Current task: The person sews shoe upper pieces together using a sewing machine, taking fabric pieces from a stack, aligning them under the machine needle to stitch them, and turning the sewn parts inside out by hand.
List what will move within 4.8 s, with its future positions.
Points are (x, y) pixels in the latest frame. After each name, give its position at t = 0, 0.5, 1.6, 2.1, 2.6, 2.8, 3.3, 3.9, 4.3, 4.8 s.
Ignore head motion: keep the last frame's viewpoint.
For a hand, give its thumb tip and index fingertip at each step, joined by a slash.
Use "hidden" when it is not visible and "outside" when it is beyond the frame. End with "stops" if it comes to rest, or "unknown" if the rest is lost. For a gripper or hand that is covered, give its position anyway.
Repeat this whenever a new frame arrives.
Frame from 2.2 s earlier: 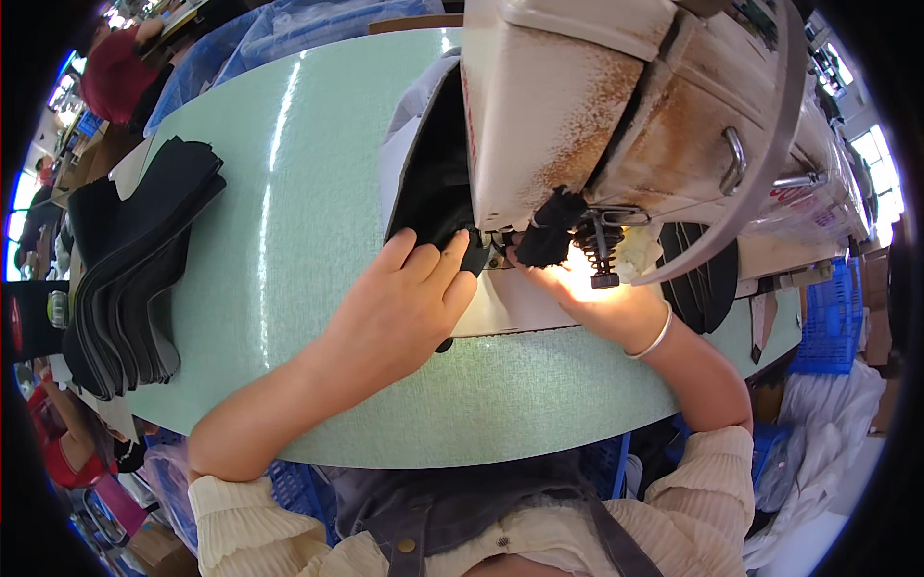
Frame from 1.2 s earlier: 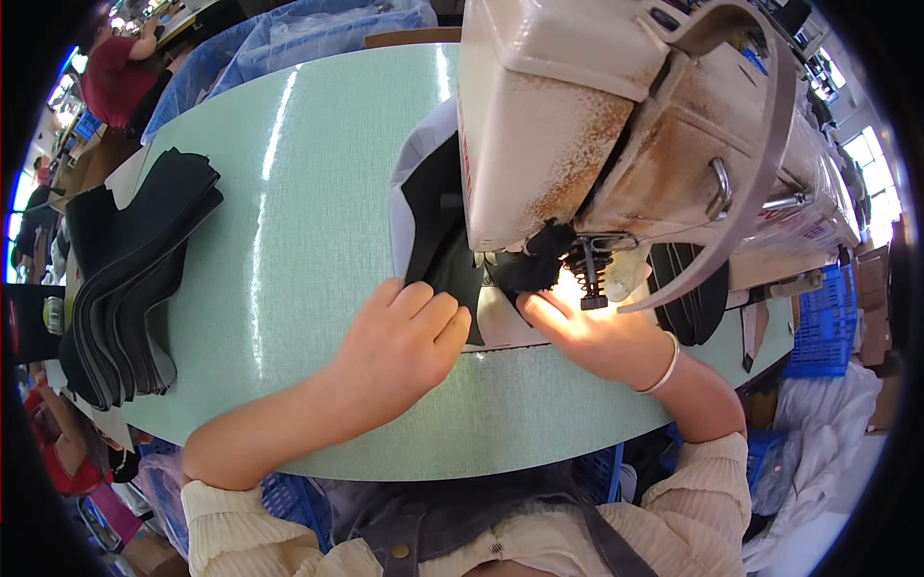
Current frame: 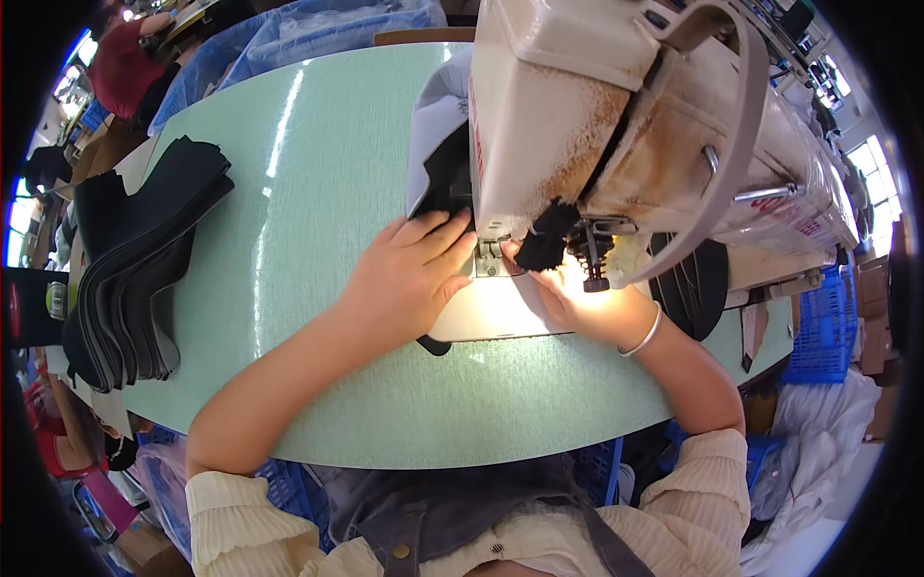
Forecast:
grey and black sewn fabric bootie: (445, 159) (443, 140) stops
large black fabric shoe upper piece: (139, 219) (139, 219) (155, 284) (379, 403) (390, 420) (392, 424) (393, 410) (395, 403) (391, 401) (411, 400)
black oval fabric sole piece: (693, 286) (693, 286) (681, 282) (619, 253) (636, 297) (638, 301) (638, 296) (643, 295) (639, 288) (603, 355)
left hand: (459, 289)/(468, 241) (418, 289)/(426, 260) (313, 351)/(275, 321) (460, 373)/(471, 287) (490, 369)/(485, 282) (489, 370)/(483, 286) (486, 354)/(484, 269) (485, 347)/(486, 265) (442, 401)/(473, 290) (459, 386)/(474, 281)
right hand: (529, 290)/(509, 258) (572, 266)/(541, 242) (707, 293)/(680, 268) (633, 283)/(628, 257) (547, 312)/(521, 267) (543, 315)/(518, 268) (542, 305)/(519, 267) (549, 299)/(504, 256) (555, 303)/(540, 287) (533, 299)/(533, 284)

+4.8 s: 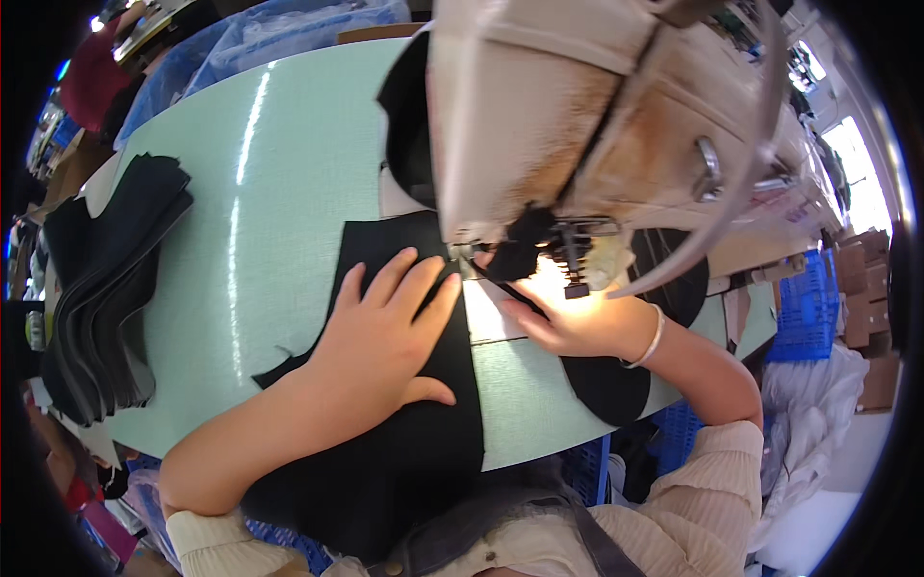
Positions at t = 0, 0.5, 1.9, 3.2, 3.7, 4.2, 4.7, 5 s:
grey and black sewn fabric bootie: (410, 118) (410, 118) (367, 66) (364, 66) (361, 61) (270, 67) (275, 557) outside
large black fabric shoe upper piece: (390, 411) (376, 365) (335, 360) stops
black oval fabric sole piece: (585, 353) (512, 368) (520, 326) stops
left hand: (437, 394)/(446, 285) (447, 388)/(454, 283) (448, 129)/(444, 129) (449, 125)/(443, 130) (451, 116)/(441, 120) (311, 2)/(303, 25) (265, 509)/(277, 403) (235, 569)/(195, 464)
right hand: (508, 300)/(507, 284) (501, 320)/(479, 282) (541, 137)/(548, 150) (494, 129)/(509, 149) (550, 134)/(549, 134) (579, 240)/(579, 211) (449, 385)/(374, 347) (317, 311)/(274, 314)

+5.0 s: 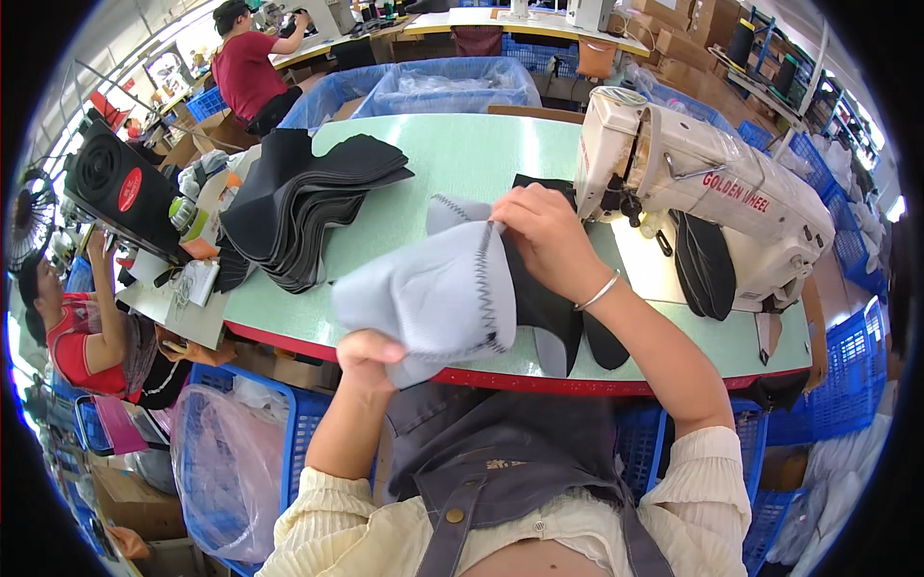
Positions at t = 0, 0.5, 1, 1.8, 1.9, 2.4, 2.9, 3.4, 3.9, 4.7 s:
grey and black sewn fabric bootie: (430, 293) (460, 366) (483, 400) (593, 405) (646, 404) (840, 300) hidden hidden hidden hidden
large black fabric shoe upper piece: (537, 281) (537, 281) (537, 281) (537, 281) (537, 281) (537, 281) (508, 287) (511, 276) (503, 255) (509, 233)
black oval fabric sole piece: (602, 325) (602, 325) (602, 325) (602, 325) (602, 325) (602, 325) (602, 325) (600, 318) (600, 311) (603, 291)
left hand: (371, 372)/(417, 268) (514, 393)/(543, 335) (553, 404)/(571, 374) (514, 459)/(536, 441) (515, 448)/(543, 439) (547, 278)/(566, 269) (575, 307)/(560, 279) (542, 338)/(566, 269) (538, 318)/(571, 274) (533, 324)/(569, 282)
right hand: (511, 229)/(497, 216) (507, 442)/(496, 438) (493, 461)/(486, 459) (683, 384)/(692, 400) (734, 387)/(736, 409) (846, 344)/(849, 346) (647, 311)/(640, 290) (590, 294)/(588, 264) (597, 290)/(594, 273) (597, 287)/(585, 266)

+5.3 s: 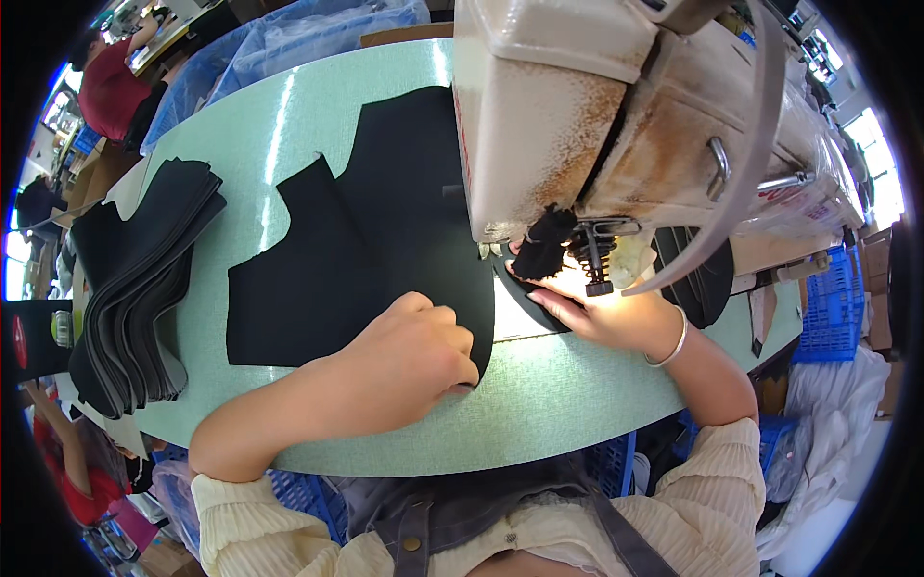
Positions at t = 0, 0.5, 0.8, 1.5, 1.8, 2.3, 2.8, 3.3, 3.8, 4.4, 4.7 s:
large black fabric shoe upper piece: (368, 252) (363, 220) (362, 200) (370, 199) (368, 198) (368, 222) (371, 208) (366, 230) (376, 236) (380, 232) (402, 216)
black oval fabric sole piece: (534, 288) (521, 273) (516, 269) (510, 257) (507, 254) (505, 259) (498, 256) (502, 260) (506, 264) (509, 262) (534, 249)
left hand: (449, 394)/(458, 390) (437, 344)/(464, 341) (435, 320)/(466, 313) (475, 294)/(485, 281) (476, 286)/(484, 272) (458, 310)/(475, 288) (439, 290)/(451, 273) (464, 302)/(478, 279) (447, 327)/(454, 313) (469, 313)/(481, 282) (382, 357)/(427, 314)
right hand: (538, 299)/(520, 268) (538, 299)/(525, 271) (537, 296)/(514, 263) (542, 289)/(525, 262) (531, 294)/(501, 263) (541, 290)/(541, 271) (555, 274)/(545, 262) (537, 297)/(517, 282) (550, 299)/(532, 285) (539, 295)/(505, 272) (589, 305)/(554, 283)

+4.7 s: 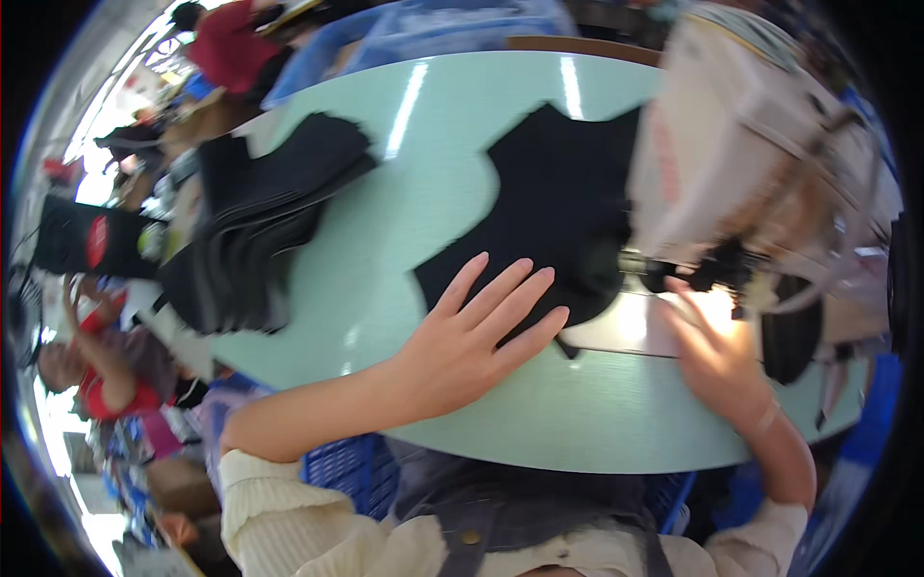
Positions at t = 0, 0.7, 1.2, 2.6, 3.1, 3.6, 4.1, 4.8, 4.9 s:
large black fabric shoe upper piece: (546, 216) (539, 234) (577, 212) (640, 205) (559, 232) (565, 248) (606, 239) (638, 208) (637, 211)
black oval fabric sole piece: (657, 274) hidden hidden hidden (652, 293) (639, 301) hidden hidden hidden
left hand: (500, 343)/(558, 311) (460, 332)/(479, 300) (533, 311)/(532, 302) (637, 313)/(633, 307) (565, 324)/(584, 306) (582, 333)/(586, 325) (614, 326)/(623, 313) (647, 300)/(646, 285) (642, 303)/(640, 290)
right hand: (692, 338)/(668, 309) (752, 277)/(740, 240) (758, 256)/(750, 241) (721, 282)/(696, 256) (665, 310)/(644, 289) (647, 329)/(639, 302) (660, 314)/(650, 285) (724, 283)/(712, 255) (724, 290)/(704, 263)

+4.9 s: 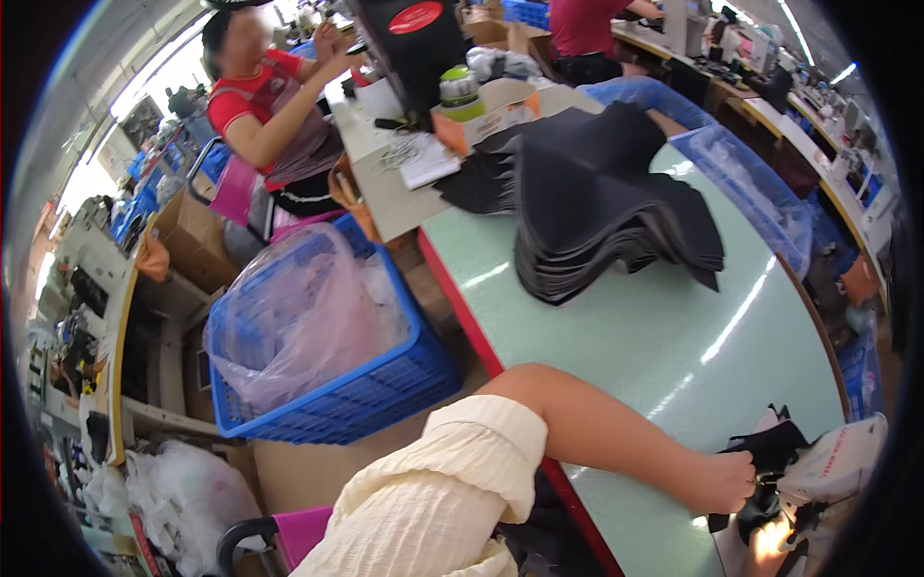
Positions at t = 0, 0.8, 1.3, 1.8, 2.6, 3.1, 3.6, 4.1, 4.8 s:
large black fabric shoe upper piece: (762, 454) (740, 443) (746, 436) (747, 436) (757, 420) (762, 414) (762, 419) (764, 422) (768, 438)
black oval fabric sole piece: hidden (728, 517) (732, 507) (737, 502) (737, 502) (741, 497) (738, 498) (747, 492) (750, 493)
left hand: (712, 507)/(720, 499) (692, 495)/(717, 497) (698, 495)/(714, 499) (692, 495)/(710, 498) (703, 487)/(716, 490) (704, 480)/(725, 486) (702, 491)/(718, 492) stops
right hand: (756, 536)/(765, 513) (709, 531)/(724, 509) (711, 525)/(730, 500) (707, 528)/(729, 504) (705, 524)/(724, 505) (703, 522)/(717, 508) (728, 526)/(733, 501) (750, 538)/(767, 525) (751, 526)/(750, 503)

